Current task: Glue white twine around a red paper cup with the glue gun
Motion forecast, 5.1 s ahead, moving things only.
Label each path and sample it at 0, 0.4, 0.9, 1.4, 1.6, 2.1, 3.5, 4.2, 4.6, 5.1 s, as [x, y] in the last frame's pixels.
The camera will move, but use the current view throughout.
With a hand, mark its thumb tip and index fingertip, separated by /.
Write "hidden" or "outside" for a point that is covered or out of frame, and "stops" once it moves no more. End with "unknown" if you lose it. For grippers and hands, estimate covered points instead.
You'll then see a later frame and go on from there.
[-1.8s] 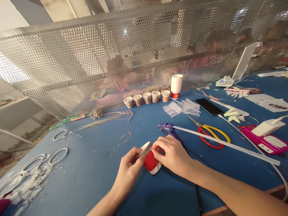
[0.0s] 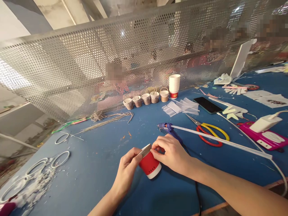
red paper cup with twine rim: [149, 162] [149, 154] [149, 153] [149, 151] [149, 151] [148, 149] [146, 145] [144, 144] stops
left hand: [141, 154]/[143, 162] [139, 152]/[143, 155] [144, 156]/[147, 155] [145, 154]/[147, 157] [146, 154]/[147, 159] [147, 155]/[147, 158] [144, 152]/[145, 155] [141, 149]/[142, 151] stops
right hand: [154, 147]/[156, 153] [155, 146]/[151, 146] [154, 148]/[150, 148] [154, 147]/[149, 147] [154, 147]/[153, 153] [154, 152]/[154, 158] [154, 146]/[150, 145] [153, 151]/[149, 153] [178, 142]/[186, 146] [165, 133]/[165, 137]

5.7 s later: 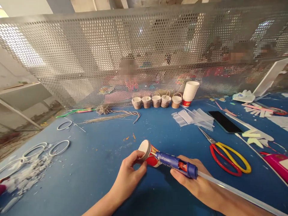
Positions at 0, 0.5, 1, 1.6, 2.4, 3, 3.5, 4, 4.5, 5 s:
red paper cup with twine rim: [150, 154] [150, 156] [151, 156] [152, 159] [152, 159] [151, 160] [147, 153] [147, 153] [148, 158] [150, 163]
blue hot glue gun: [176, 164] [176, 166] [174, 175] [180, 166] [180, 165] [181, 157] [179, 137] [180, 139] stops
left hand: [146, 162]/[148, 162] [145, 163]/[149, 163] [145, 163]/[147, 164] [145, 165]/[145, 165] [145, 166]/[144, 165] [145, 163]/[143, 164] [142, 157]/[142, 157] [142, 157]/[144, 157] [144, 158]/[145, 159] [144, 161]/[146, 162]
right hand: [173, 170]/[177, 178] [172, 171]/[175, 177] [171, 178]/[175, 182] [174, 171]/[176, 177] [175, 168]/[176, 174] [176, 160]/[179, 169] [173, 138]/[175, 139] [177, 172]/[180, 177] [151, 153]/[150, 159] [153, 154]/[153, 159]

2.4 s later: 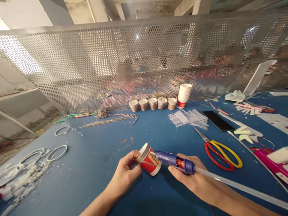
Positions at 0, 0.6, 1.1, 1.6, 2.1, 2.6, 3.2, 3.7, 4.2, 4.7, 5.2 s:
red paper cup with twine rim: [149, 160] [149, 160] [144, 153] [145, 153] [145, 158] [147, 163] [147, 164] [146, 168] [147, 159] [148, 155] [150, 165]
blue hot glue gun: [175, 162] [175, 155] [174, 137] stops
left hand: [143, 166]/[142, 165] [143, 163]/[141, 164] [140, 157]/[140, 157] [139, 157]/[141, 157] [141, 158]/[143, 160] [142, 161]/[143, 163] [141, 161]/[141, 165] [139, 160]/[142, 166] [138, 157]/[143, 160] [142, 161]/[143, 161] [147, 165]/[148, 172]
right hand: [171, 166]/[172, 172] [171, 158]/[175, 167] [170, 138]/[172, 140] [172, 170]/[176, 175] [148, 153]/[147, 159] [150, 154]/[150, 159] [150, 155]/[151, 162] [148, 156]/[150, 161] [156, 149]/[156, 152] [149, 163]/[149, 148] [151, 162]/[148, 162]

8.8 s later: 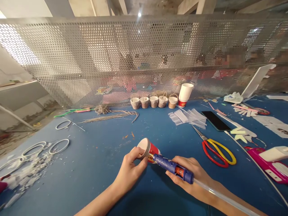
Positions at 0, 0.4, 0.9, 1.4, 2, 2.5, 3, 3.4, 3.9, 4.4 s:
red paper cup with twine rim: [149, 151] [149, 152] [149, 153] [150, 156] [148, 158] [146, 162] [145, 160] [147, 155] [150, 161] [151, 162]
blue hot glue gun: [173, 168] [175, 167] [175, 169] [176, 166] [176, 140] stops
left hand: [147, 157]/[147, 164] [147, 158]/[148, 164] [146, 158]/[147, 164] [146, 158]/[146, 164] [144, 155]/[141, 162] [142, 157]/[137, 167] [137, 146]/[140, 160] [141, 158]/[144, 158] [147, 163]/[151, 161] [147, 161]/[151, 162]
right hand: [168, 172]/[171, 173] [169, 172]/[173, 174] [169, 172]/[175, 174] [170, 168]/[175, 173] [171, 142]/[170, 143] [171, 142]/[168, 141] [171, 142]/[170, 139] [192, 157]/[194, 155] [164, 168]/[149, 163] [161, 163]/[149, 159]

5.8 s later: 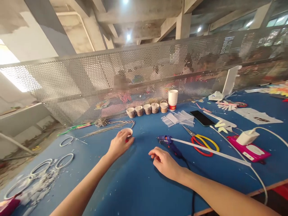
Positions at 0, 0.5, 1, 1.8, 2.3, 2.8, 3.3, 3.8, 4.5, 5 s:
red paper cup with twine rim: [128, 134] [126, 138] [136, 131] [135, 134] stops
left hand: [131, 137]/[130, 138] [125, 139]/[126, 138] [132, 133]/[134, 132] [75, 169]/[74, 169] [43, 197]/[45, 205] [93, 186]/[90, 188] [105, 170]/[107, 178] [31, 190]/[28, 193] [40, 191]/[51, 186] [72, 178]/[78, 175]
right hand: [157, 160]/[149, 158] [155, 162]/[147, 162] [150, 169]/[143, 169] [147, 163]/[145, 165] [150, 159]/[145, 158] [150, 155]/[146, 155] [142, 161]/[135, 163] [47, 181]/[50, 173] [101, 190]/[106, 172] [88, 202]/[102, 168]

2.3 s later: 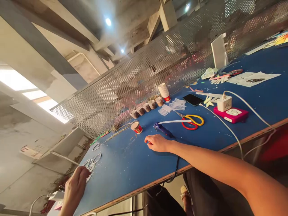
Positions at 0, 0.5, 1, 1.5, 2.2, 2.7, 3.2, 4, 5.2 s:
left hand: [86, 169]/[89, 174] [112, 164]/[111, 166] [117, 155]/[120, 160] [83, 173]/[82, 176] [87, 173]/[92, 171] [100, 162]/[103, 161] [97, 167]/[98, 162] [93, 161]/[98, 161] [110, 158]/[114, 158]
right hand: [148, 144]/[145, 144] [148, 140]/[145, 141] [142, 146]/[138, 148] [90, 168]/[90, 164] [118, 168]/[121, 158] [114, 177]/[120, 158] [122, 152]/[126, 142] [95, 177]/[96, 175] [110, 118]/[112, 115]

